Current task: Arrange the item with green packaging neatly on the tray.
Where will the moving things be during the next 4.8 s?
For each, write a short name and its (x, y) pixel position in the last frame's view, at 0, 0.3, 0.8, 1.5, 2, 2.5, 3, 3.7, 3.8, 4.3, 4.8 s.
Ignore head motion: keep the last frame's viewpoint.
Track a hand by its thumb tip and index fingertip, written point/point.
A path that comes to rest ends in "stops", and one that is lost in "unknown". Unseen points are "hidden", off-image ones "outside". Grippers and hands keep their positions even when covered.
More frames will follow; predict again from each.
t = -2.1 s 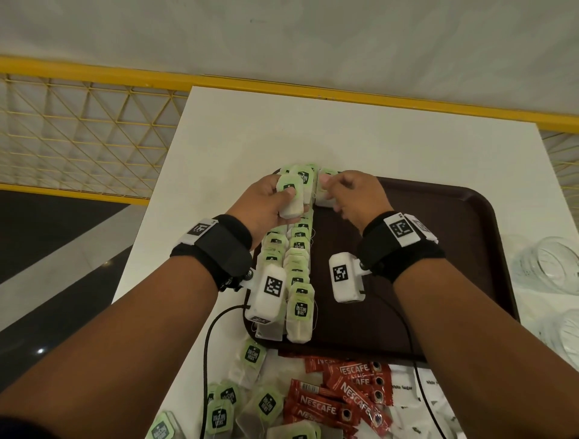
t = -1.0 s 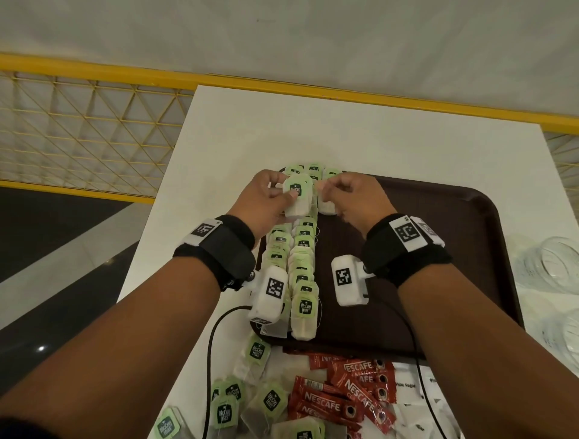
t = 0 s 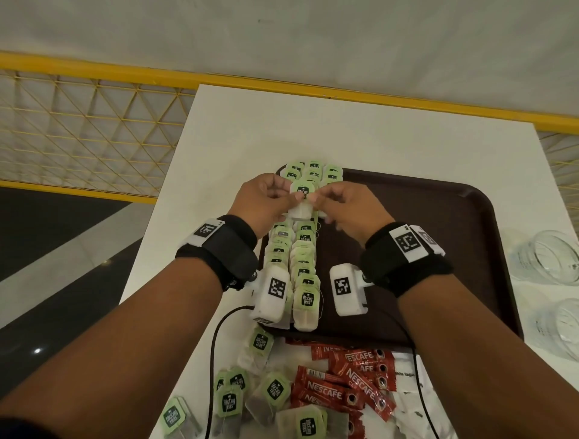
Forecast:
green-tagged tea bag: (302, 198) (323, 199) (331, 206) (330, 208) (330, 208) (330, 208) (330, 208) (330, 208) (330, 208) (330, 208) hidden
green-tagged tea bag: (179, 419) (179, 419) (179, 419) (179, 419) (176, 418) (171, 426) (146, 405) (264, 330) (275, 315) (287, 235) (273, 213)
green-tagged tea bag: (270, 396) (270, 396) (270, 396) (270, 396) (255, 403) (238, 411) (219, 420) (299, 358) (311, 342) (326, 241) (329, 215)
green-tagged tea bag: (228, 410) (228, 410) (228, 410) (228, 410) (228, 410) (214, 429) outside (282, 359) (294, 341) (307, 246) (291, 222)
left hand: (302, 193)/(294, 190) (303, 190)/(296, 185) (279, 196)/(279, 196) (196, 352)/(196, 353) (182, 429)/(170, 387) (179, 436)/(158, 403) (164, 402)/(148, 405) (278, 366)/(289, 324) (292, 351)/(306, 309) (306, 255)/(308, 231) (283, 225)/(280, 221)
right hand: (309, 195)/(312, 202) (327, 202)/(331, 202) (333, 207)/(344, 211) (290, 367)/(301, 365) (228, 401)/(224, 358) (220, 423)/(221, 403) outside/(204, 426) (275, 379)/(283, 341) (287, 358)/(295, 322) (329, 261)/(330, 255) (330, 225)/(340, 225)

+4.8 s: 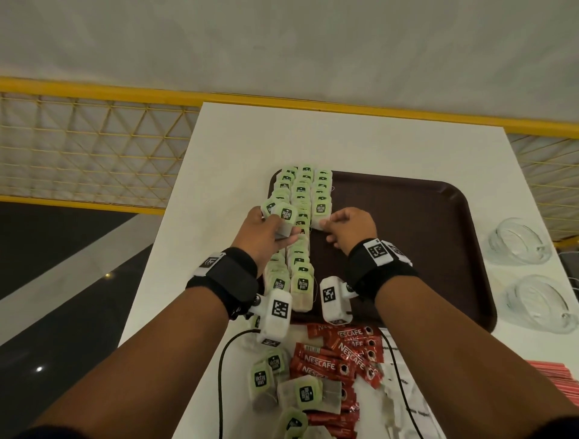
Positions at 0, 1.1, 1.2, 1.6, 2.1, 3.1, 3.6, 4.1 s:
green-tagged tea bag: (270, 209) (279, 205) (278, 206) (287, 205) (277, 208) (292, 213) (306, 221) (324, 233)
green-tagged tea bag: (286, 217) (295, 211) (295, 212) (308, 211) (319, 224) hidden hidden hidden
green-tagged tea bag: hidden hidden hidden hidden (297, 212) (320, 228) hidden hidden
left hand: (279, 220)/(276, 216) (289, 217)/(287, 210) (289, 216)/(287, 209) (302, 216)/(302, 210) (292, 217)/(291, 211) (287, 212)/(285, 223) (301, 220)/(293, 222) (285, 223)/(288, 225)
right hand: (321, 220)/(330, 221) (323, 220)/(330, 222) (321, 220)/(330, 220) (314, 215)/(315, 219) (325, 219)/(331, 221) (322, 227)/(330, 226) (313, 223)/(315, 225) (324, 234)/(334, 238)

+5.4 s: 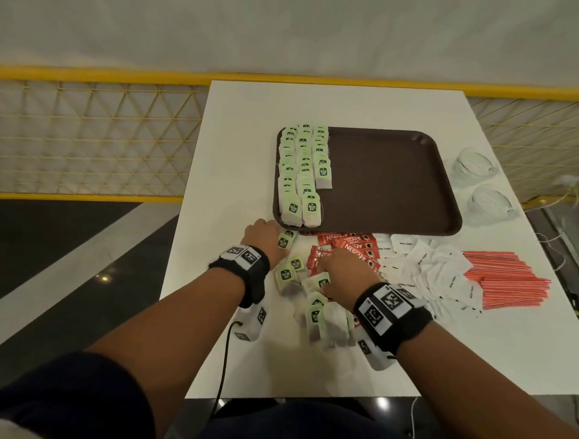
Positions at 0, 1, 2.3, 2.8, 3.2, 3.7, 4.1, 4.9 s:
green-tagged tea bag: (286, 242) (306, 219) (276, 168) (304, 170) (292, 168) (296, 173) (327, 187) (326, 192)
green-tagged tea bag: (318, 283) (325, 229) (295, 167) (324, 171) (329, 187) (326, 183) hidden hidden
green-tagged tea bag: hidden (335, 247) (323, 180) hidden hidden hidden hidden hidden
left hand: (288, 250)/(276, 231) (324, 233)/(317, 219) (294, 168)/(282, 166) (313, 168)/(310, 171) (289, 164)/(290, 166) (298, 169)/(290, 166) (315, 180)/(307, 175) (290, 236)/(279, 227)
right hand: (320, 284)/(316, 268) (318, 240)/(324, 222) (325, 183)/(335, 182) (326, 172)/(326, 173) (329, 185)/(333, 185) (327, 173)/(333, 176) (330, 183)/(332, 186) (319, 210)/(332, 214)

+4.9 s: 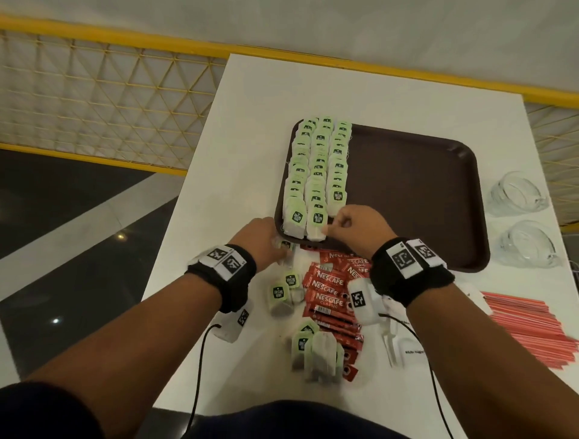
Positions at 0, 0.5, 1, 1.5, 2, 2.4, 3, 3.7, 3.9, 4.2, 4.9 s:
green-tagged tea bag: (280, 298) (280, 298) (286, 307) (305, 279) (333, 263) (347, 223) (336, 212) hidden hidden hidden hidden
green-tagged tea bag: (293, 284) (293, 284) (293, 284) (293, 280) (296, 278) (302, 236) (318, 217) (337, 218) (335, 221) (333, 218) hidden
green-tagged tea bag: (285, 249) (269, 266) (265, 285) (281, 279) (290, 279) (293, 232) (309, 207) (327, 200) (315, 196) (311, 198) (332, 218)
left hand: (288, 249)/(277, 237) (272, 271)/(262, 254) (271, 290)/(264, 285) (285, 286)/(283, 270) (292, 288)/(290, 274) (300, 238)/(295, 230) (317, 210)/(317, 199) (335, 200)/(325, 191) (321, 193)/(313, 191) (319, 197)/(303, 188) (341, 219)/(325, 209)
right hand: (323, 227)/(338, 232) (289, 290)/(291, 268) (287, 308)/(297, 284) (308, 282)/(315, 279) (336, 265)/(341, 263) (353, 226)/(353, 224) (341, 208)/(352, 207) (344, 218)/(346, 218) (343, 219)/(345, 221) (339, 215)/(348, 219) (338, 229)/(338, 226)

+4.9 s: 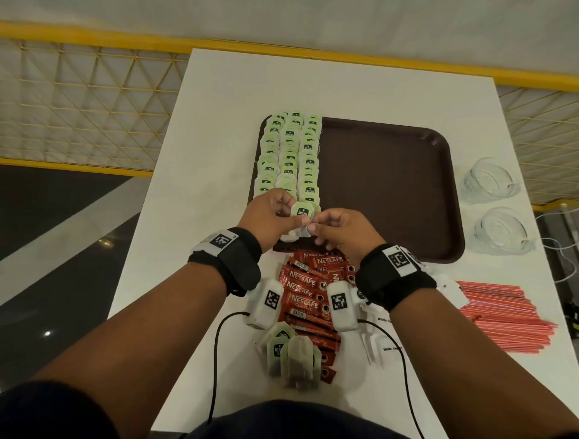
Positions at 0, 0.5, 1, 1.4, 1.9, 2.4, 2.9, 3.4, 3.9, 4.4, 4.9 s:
green-tagged tea bag: (300, 359) (300, 359) (300, 359) (300, 359) (298, 357) (289, 338) (283, 272) (290, 239) (303, 231) (310, 225) (312, 226)
green-tagged tea bag: (277, 354) (277, 354) (277, 354) (277, 354) (275, 345) (270, 333) (269, 261) (276, 229) (284, 214) (268, 205) (269, 205)
green-tagged tea bag: hidden hidden hidden hidden hidden hidden hidden hidden (266, 207) (252, 198) (252, 198)
left hand: (310, 217)/(295, 208) (292, 212)/(284, 205) (278, 226)/(275, 226) (278, 340)/(271, 304) (286, 362)/(274, 335) (264, 330)/(260, 323) (262, 265)/(273, 253) (290, 231)/(289, 222) (276, 209)/(274, 199) (264, 199)/(261, 194) (264, 199)/(261, 194)
right hand: (309, 228)/(309, 224) (315, 227)/(317, 231) (321, 225)/(325, 228) (309, 332)/(318, 329) (297, 362)/(317, 369) (302, 348)/(307, 352) (288, 280)/(299, 286) (275, 262)/(288, 257) (308, 235)/(308, 235) (319, 226)/(327, 214) (311, 226)/(316, 206)

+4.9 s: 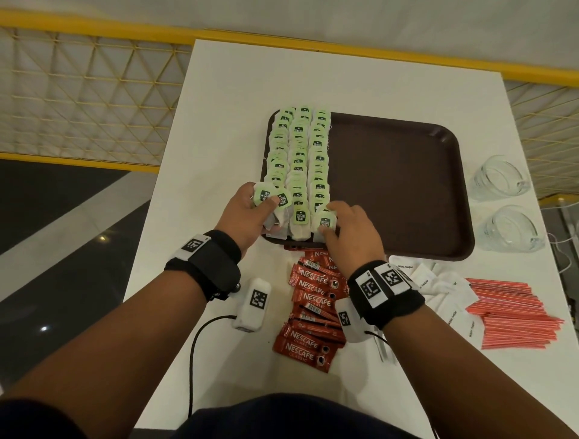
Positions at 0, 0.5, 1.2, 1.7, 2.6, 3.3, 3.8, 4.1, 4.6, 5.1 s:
green-tagged tea bag: (324, 224) (323, 224) (321, 213) (319, 211) hidden hidden hidden hidden hidden hidden
green-tagged tea bag: (281, 203) (283, 205) (282, 204) (294, 211) (321, 218) hidden hidden hidden hidden hidden
green-tagged tea bag: (264, 196) (264, 197) (265, 198) (275, 200) (274, 204) (323, 222) (321, 223) hidden hidden hidden
green-tagged tea bag: hidden hidden hidden hidden hidden (283, 210) (292, 216) (311, 223) (323, 225) (322, 225)
green-tagged tea bag: hidden hidden hidden hidden hidden hidden (284, 204) (298, 210) (301, 225) (300, 224)
left hand: (277, 197)/(273, 192) (279, 198)/(273, 192) (277, 199)/(272, 193) (290, 205)/(284, 194) (283, 213)/(284, 199) (289, 218)/(292, 208) (297, 216)/(296, 204) (306, 218)/(300, 208) (302, 220)/(290, 227) (299, 232)/(294, 220)
right hand: (324, 224)/(328, 204) (321, 230)/(327, 209) (327, 217)/(320, 206) (320, 205)/(322, 196) (321, 221)/(335, 208) (328, 230)/(335, 232) (320, 216)/(329, 219) (319, 226)/(322, 227) (330, 226)/(338, 228) (328, 228)/(336, 227)

